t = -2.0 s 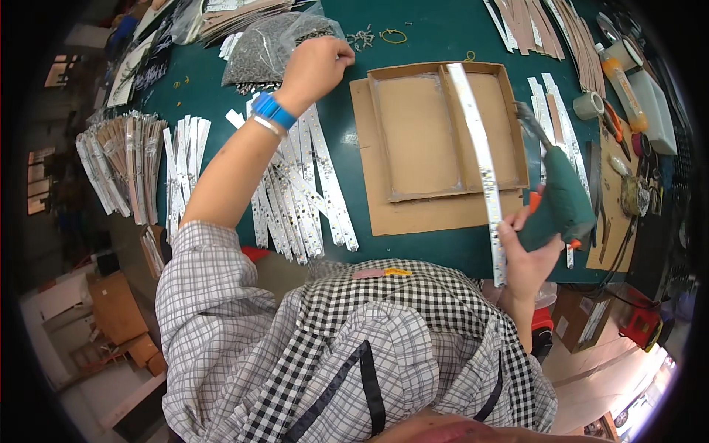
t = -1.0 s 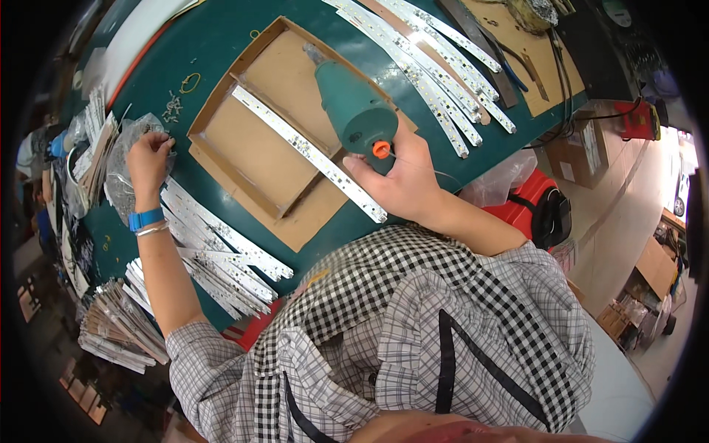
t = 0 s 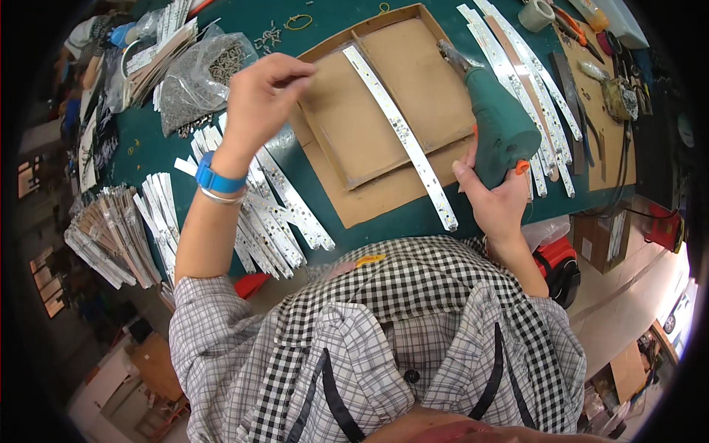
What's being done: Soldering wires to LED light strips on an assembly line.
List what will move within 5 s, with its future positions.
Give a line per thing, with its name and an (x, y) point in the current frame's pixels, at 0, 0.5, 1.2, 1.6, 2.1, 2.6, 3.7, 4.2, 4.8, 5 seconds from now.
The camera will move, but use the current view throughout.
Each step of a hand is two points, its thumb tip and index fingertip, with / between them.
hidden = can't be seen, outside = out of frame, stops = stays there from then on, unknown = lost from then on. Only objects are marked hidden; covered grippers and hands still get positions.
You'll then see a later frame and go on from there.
green soldering gun: (498, 120) (498, 122) (468, 110) (447, 119) (448, 119) (451, 118) (517, 151) (578, 145) (542, 123) (532, 121)
white LED strip: (404, 133) (404, 133) (403, 132) (403, 134) (402, 135) (403, 135) (408, 135) (408, 135) (405, 132) (386, 132)
left hand: (305, 81)/(309, 68) (358, 120)/(353, 110) (424, 173)/(424, 156) (399, 168)/(399, 157) (377, 123)/(380, 115) (379, 128)/(385, 118) (386, 125)/(382, 118) (386, 125)/(384, 117) (425, 201)/(448, 186) (406, 220)/(423, 203)
right hand: (455, 166)/(470, 157) (456, 168)/(472, 156) (433, 165)/(441, 135) (426, 168)/(439, 126) (428, 163)/(444, 118) (427, 166)/(444, 122) (495, 212)/(498, 178) (551, 205)/(546, 147) (527, 152)/(555, 126) (523, 153)/(546, 122)

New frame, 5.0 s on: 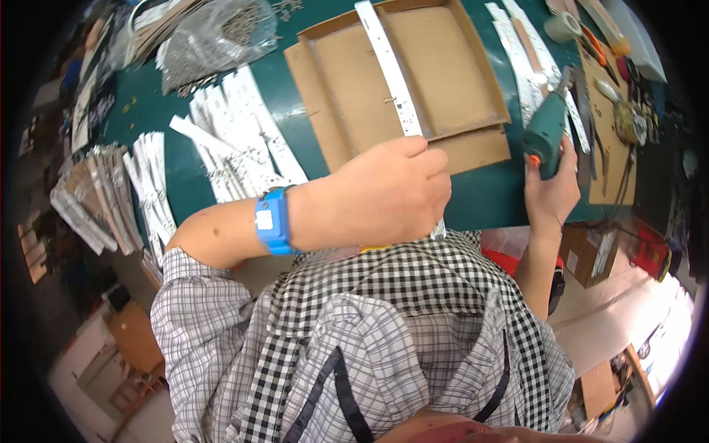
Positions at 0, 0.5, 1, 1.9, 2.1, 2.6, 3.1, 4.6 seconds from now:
green soldering gun: (547, 127) (599, 152) (533, 143) (502, 134) (490, 135) (467, 118) (464, 116) (546, 137)
white LED strip: (405, 111) (272, 146) (296, 157) (296, 157) (296, 157) hidden hidden hidden
white LED strip: hidden (535, 108) (446, 129) (435, 123) (430, 134) (419, 127) (420, 126) (424, 120)
left hand: (414, 205)/(433, 190) (294, 194)/(309, 179) (357, 51)/(367, 43) (369, 57)/(373, 47) (364, 60)/(366, 50) (392, 109)/(392, 99) (390, 109)/(389, 102) (403, 111)/(402, 102)
right hand: (533, 157)/(560, 131) (545, 163)/(576, 143) (474, 186)/(496, 151) (458, 175)/(474, 164) (451, 177)/(469, 143) (440, 167)/(463, 123) (440, 166)/(465, 120) (512, 185)/(513, 142)

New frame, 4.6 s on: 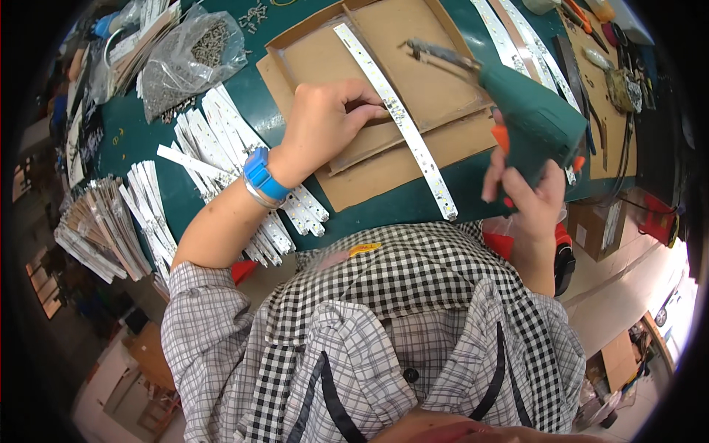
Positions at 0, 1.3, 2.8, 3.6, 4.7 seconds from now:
green soldering gun: (532, 116) (526, 129) (528, 123) (640, 147) (678, 160)
left hand: (380, 108)/(377, 100) (382, 107)/(377, 100) (380, 105)/(376, 98) (372, 107)/(368, 100) (419, 180)/(441, 162)
right hand: (500, 172)/(498, 125) (508, 189)/(500, 154) (510, 183)/(504, 153) (625, 176)/(610, 132) (652, 162)/(661, 159)

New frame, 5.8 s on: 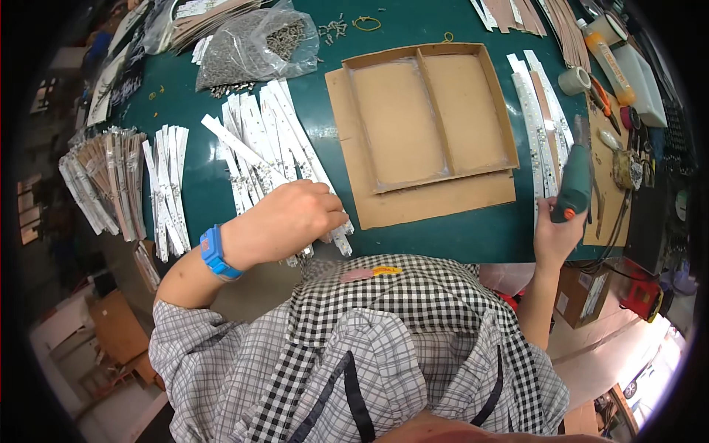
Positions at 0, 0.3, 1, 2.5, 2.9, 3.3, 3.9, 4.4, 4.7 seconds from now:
green soldering gun: (576, 177) (588, 190) (486, 167) (493, 161) (493, 162) (491, 160) (526, 188) (522, 186) (535, 186)
white LED strip: (534, 138) (501, 142) (420, 156) (426, 154) stops
left hand: (321, 231)/(338, 218) (315, 88)/(321, 78) (361, 83)/(361, 76) (399, 134)/(401, 131) (402, 139)/(407, 133) (403, 143)/(412, 137) stops
right hand: (545, 201)/(570, 186) (521, 211)/(556, 181) (446, 202)/(469, 178) (447, 194)/(472, 169) (447, 194)/(470, 173) (448, 194)/(471, 171) (498, 240)/(504, 200) (495, 239)/(499, 206) (507, 240)/(510, 200)

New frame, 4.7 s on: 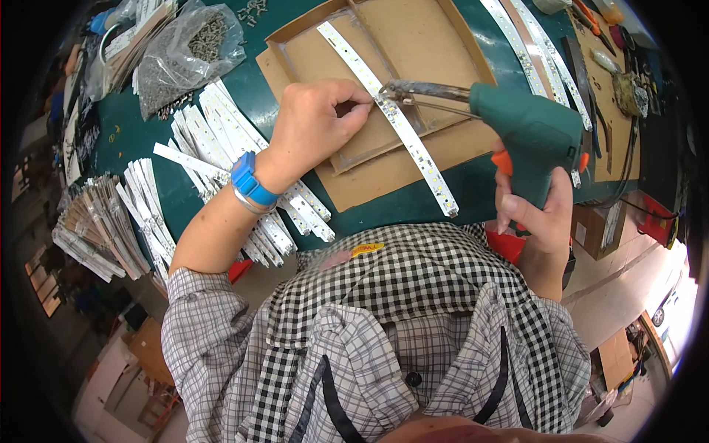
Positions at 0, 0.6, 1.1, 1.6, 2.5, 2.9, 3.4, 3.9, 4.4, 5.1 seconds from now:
green soldering gun: (528, 127) (631, 150) (571, 97) (587, 100) (491, 114) (490, 112) (475, 111) (468, 111) (466, 111) (537, 121)
white LED strip: (392, 113) (392, 113) (358, 117) (280, 155) (286, 148) (286, 148) hidden hidden hidden hidden
white LED strip: hidden hidden hidden (538, 58) (393, 107) (392, 108) (394, 112) stops
left hand: (363, 105)/(364, 98) (361, 129)/(385, 91) (384, 200)/(409, 182) (300, 205)/(315, 190) (242, 39)/(242, 38) (246, 43)/(248, 41) (356, 97)/(357, 92) (361, 100)/(363, 93) (363, 111)/(373, 104) (366, 106)/(372, 97)
right hand: (503, 199)/(501, 147) (575, 171)/(600, 131) (558, 123)/(588, 104) (563, 126)/(583, 111) (442, 163)/(457, 153) (438, 160)/(459, 142) (430, 161)/(453, 125) (431, 163)/(454, 114) (429, 163)/(452, 117) (495, 185)/(501, 136)

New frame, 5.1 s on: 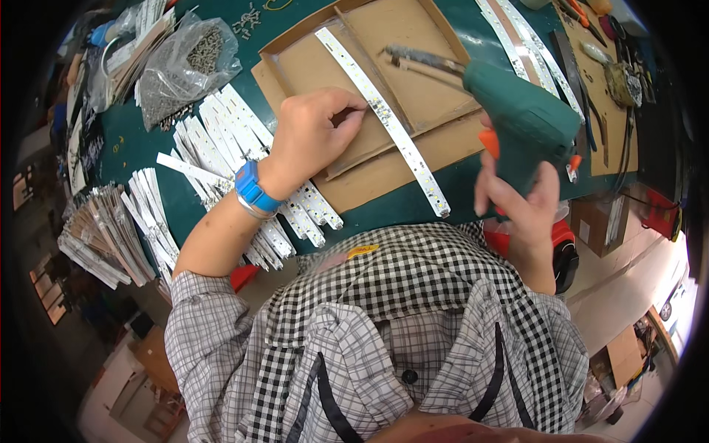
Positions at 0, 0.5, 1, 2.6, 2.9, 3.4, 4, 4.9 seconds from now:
green soldering gun: (523, 116) (508, 130) (534, 122) (556, 96) (559, 99) (557, 103) (562, 108) (504, 111)
white LED strip: (387, 116) (387, 116) (387, 116) (387, 116) (387, 116) (387, 116) (264, 156) (356, 87)
left hand: (356, 112)/(362, 103) (357, 109)/(362, 102) (357, 111)/(361, 103) (247, 228)/(255, 214) (248, 228)/(259, 212) (273, 177)/(273, 167) (247, 140)/(241, 137) (331, 80)/(328, 72)
right hand: (483, 182)/(488, 134) (487, 200)/(486, 155) (517, 190)/(507, 134) (541, 163)/(527, 103) (541, 163)/(528, 105) (539, 165)/(528, 106) (540, 168)/(526, 108) (477, 178)/(480, 114)

